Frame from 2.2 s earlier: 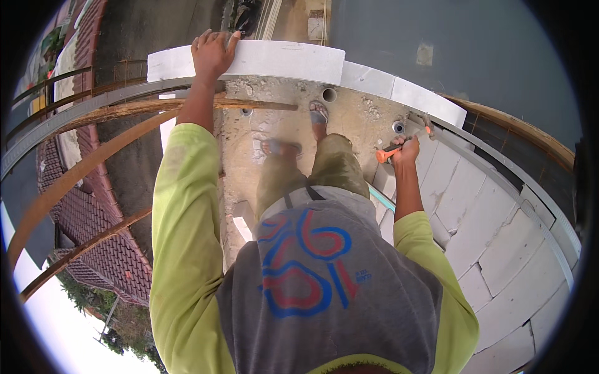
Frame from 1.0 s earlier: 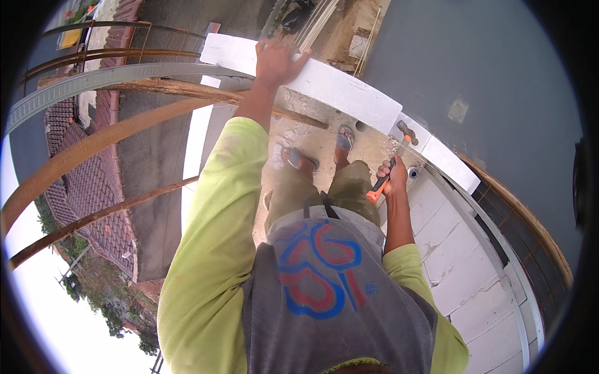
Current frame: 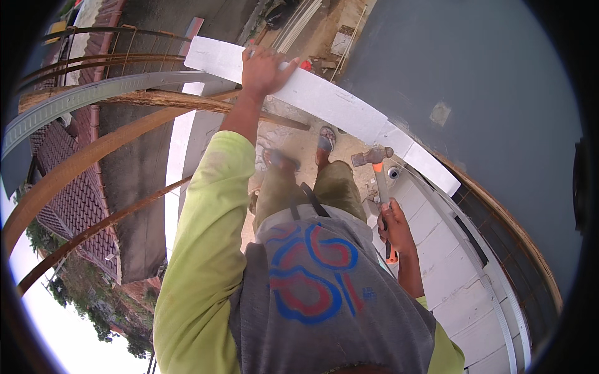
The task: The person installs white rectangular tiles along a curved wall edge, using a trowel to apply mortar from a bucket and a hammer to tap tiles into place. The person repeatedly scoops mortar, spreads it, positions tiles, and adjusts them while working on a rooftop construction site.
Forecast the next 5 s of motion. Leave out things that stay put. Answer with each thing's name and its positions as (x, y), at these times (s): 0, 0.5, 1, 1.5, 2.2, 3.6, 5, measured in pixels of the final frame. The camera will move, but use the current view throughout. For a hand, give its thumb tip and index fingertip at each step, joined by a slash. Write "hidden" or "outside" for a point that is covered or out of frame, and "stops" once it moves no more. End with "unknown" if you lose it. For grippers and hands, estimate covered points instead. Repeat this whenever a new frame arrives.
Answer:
hammer with orange and black handle: (383, 196) (399, 195) (371, 166) (382, 165) (297, 121) (274, 42) (371, 118)
left hand: (297, 62)/(283, 58) (298, 61)/(284, 57) (298, 60)/(283, 54) (292, 56)/(275, 47) (299, 68)/(261, 83) (294, 68)/(254, 77) (303, 82)/(258, 83)
right hand: (383, 204)/(379, 208) (403, 188)/(399, 189) (376, 156)/(372, 159) (384, 157)/(379, 160) (306, 140)/(305, 122) (277, 60)/(284, 49) (376, 132)/(383, 127)

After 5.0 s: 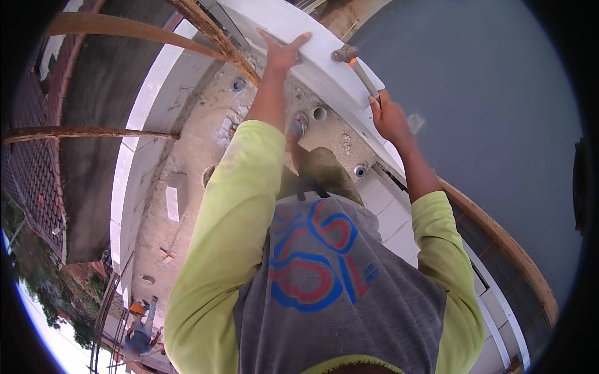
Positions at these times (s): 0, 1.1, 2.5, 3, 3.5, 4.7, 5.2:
hammer with orange and black handle: (369, 86) (367, 82) (372, 185) (351, 148) (338, 148) (332, 165) (362, 174)
left hand: (310, 38)/(257, 35) (316, 46)/(268, 44) outside (269, 3)/(251, 1) (266, 3)/(250, 4) (269, 5)/(258, 3) (289, 4)/outside
right hand: (372, 100)/(377, 98) (370, 99)/(373, 90) (375, 177)/(370, 178) (355, 145)/(348, 144) (345, 144)/(337, 142) (337, 157)/(331, 158) (364, 167)/(359, 172)

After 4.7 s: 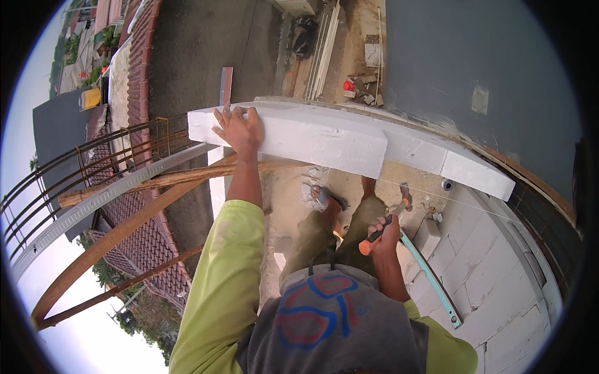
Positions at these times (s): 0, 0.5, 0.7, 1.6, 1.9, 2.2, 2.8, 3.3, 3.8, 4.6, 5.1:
hammer with orange and black handle: (388, 221) (420, 224) (425, 238) (290, 191) (303, 180) hidden hidden hidden (296, 166) stops
orange mortar bucket with yellow handle: (310, 242) (310, 242) (310, 242) (310, 242) (310, 242) (310, 242) (311, 236) (300, 232) (286, 258) (317, 264) (313, 290)
trowel with wooden handle: hidden hidden hidden (314, 232) (314, 232) (314, 232) (316, 226) (302, 221) (282, 250) (310, 252) (308, 275)
left hand: (249, 110)/(243, 109) (261, 100)/(252, 96) (257, 99)/(245, 92) (316, 273)/(323, 276) (334, 252)/(334, 257) (336, 248)/(338, 252) (325, 246)/(326, 249) (315, 240)/(316, 242) (297, 257)/(298, 258) (309, 278)/(310, 272) (322, 300)/(328, 288)
right hand: (392, 211)/(386, 215) (417, 218)/(415, 223) (416, 245)/(421, 245) (289, 206)/(288, 195) (303, 186)/(300, 177) (298, 172)/(294, 165) (329, 199)/(328, 190) (330, 204)/(330, 198) (334, 199)/(330, 194) (311, 228)/(318, 223) (321, 275)/(320, 267)

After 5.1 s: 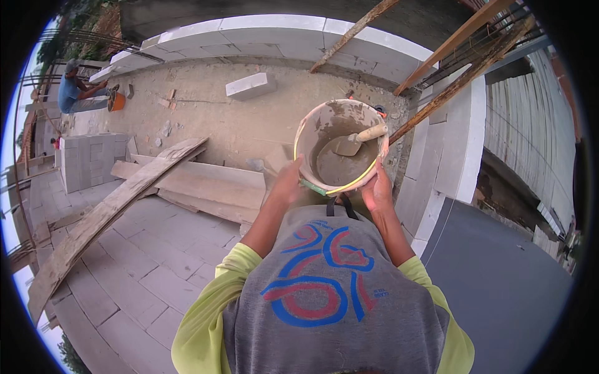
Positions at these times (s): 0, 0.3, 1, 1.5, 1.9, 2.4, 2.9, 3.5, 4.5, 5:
orange mortar bucket with yellow handle: (342, 147) (334, 143) (358, 162) (411, 227) (404, 211) (365, 157) (345, 155) (347, 166) stops
trowel with wooden handle: (358, 139) (348, 143) (360, 146) (394, 207) (394, 225) (381, 217) (385, 229) (436, 229) (436, 222) (440, 225)
left hand: (301, 154)/(308, 157) (299, 122)/(296, 138) (339, 98)/(320, 108) (391, 150)/(369, 156) (362, 145)/(361, 147) (327, 133)/(329, 130) (314, 146)/(317, 143) (309, 152)/(303, 144) (373, 197)/(375, 191) (420, 217)/(427, 216)
right hand: (378, 158)/(368, 153) (363, 176)/(365, 177) (359, 172)/(363, 164) (380, 230)/(386, 219) (390, 250)/(397, 236) (376, 239)/(381, 229) (375, 245)/(378, 246) (421, 238)/(423, 239) (420, 235)/(424, 234) (424, 235)/(426, 235)

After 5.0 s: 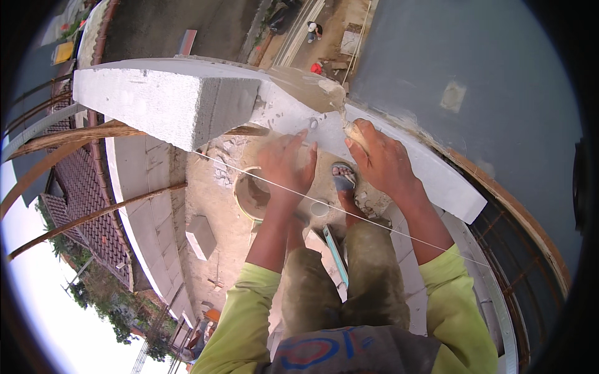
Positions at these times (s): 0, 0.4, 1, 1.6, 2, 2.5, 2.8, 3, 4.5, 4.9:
trowel with wooden handle: (328, 103) (349, 99) (344, 140) (369, 134) (364, 129) (320, 174) (327, 130) (329, 119) (293, 169) (307, 157)
left hand: (308, 146)/(302, 135) (303, 148)/(301, 143) (260, 220)/(254, 213) (172, 70)/(146, 48) (178, 69)/(148, 44) (179, 67)/(149, 42) (178, 68)/(147, 42) (177, 65)/(146, 40) (182, 56)/(153, 31) (180, 60)/(148, 34)
right hand: (351, 144)/(358, 127) (369, 142)/(376, 129) (362, 180)/(369, 160) (372, 175)/(383, 158) (365, 171)/(377, 153) (333, 198)/(340, 176) (337, 174)/(347, 153) (332, 170)/(342, 146) (312, 189)/(323, 167) (313, 193)/(326, 174)

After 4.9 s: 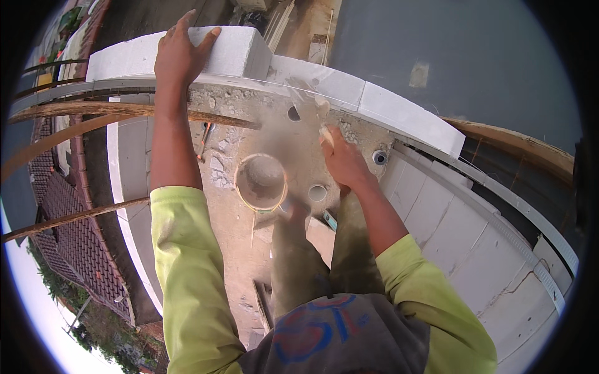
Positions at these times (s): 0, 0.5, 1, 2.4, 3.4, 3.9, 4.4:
orange mortar bucket with yellow handle: (261, 182) (261, 182) (261, 182) (220, 262) (290, 197) (263, 223) (249, 249)
trowel with wooden handle: (314, 109) (328, 84) (283, 168) (249, 245) (317, 80) (372, 102) (289, 202)
left hand: (221, 27)/(192, 8) (223, 23)/(197, 2) (239, 200)/(241, 205) (182, 285)/(205, 283) (249, 234)/(264, 222) (215, 261)/(233, 246) (174, 276)/(207, 276)
right hand: (325, 137)/(331, 125) (328, 120)/(337, 108) (296, 183)/(297, 170) (265, 248)/(261, 233) (344, 103)/(338, 82) (390, 129)/(386, 109) (330, 212)/(312, 191)

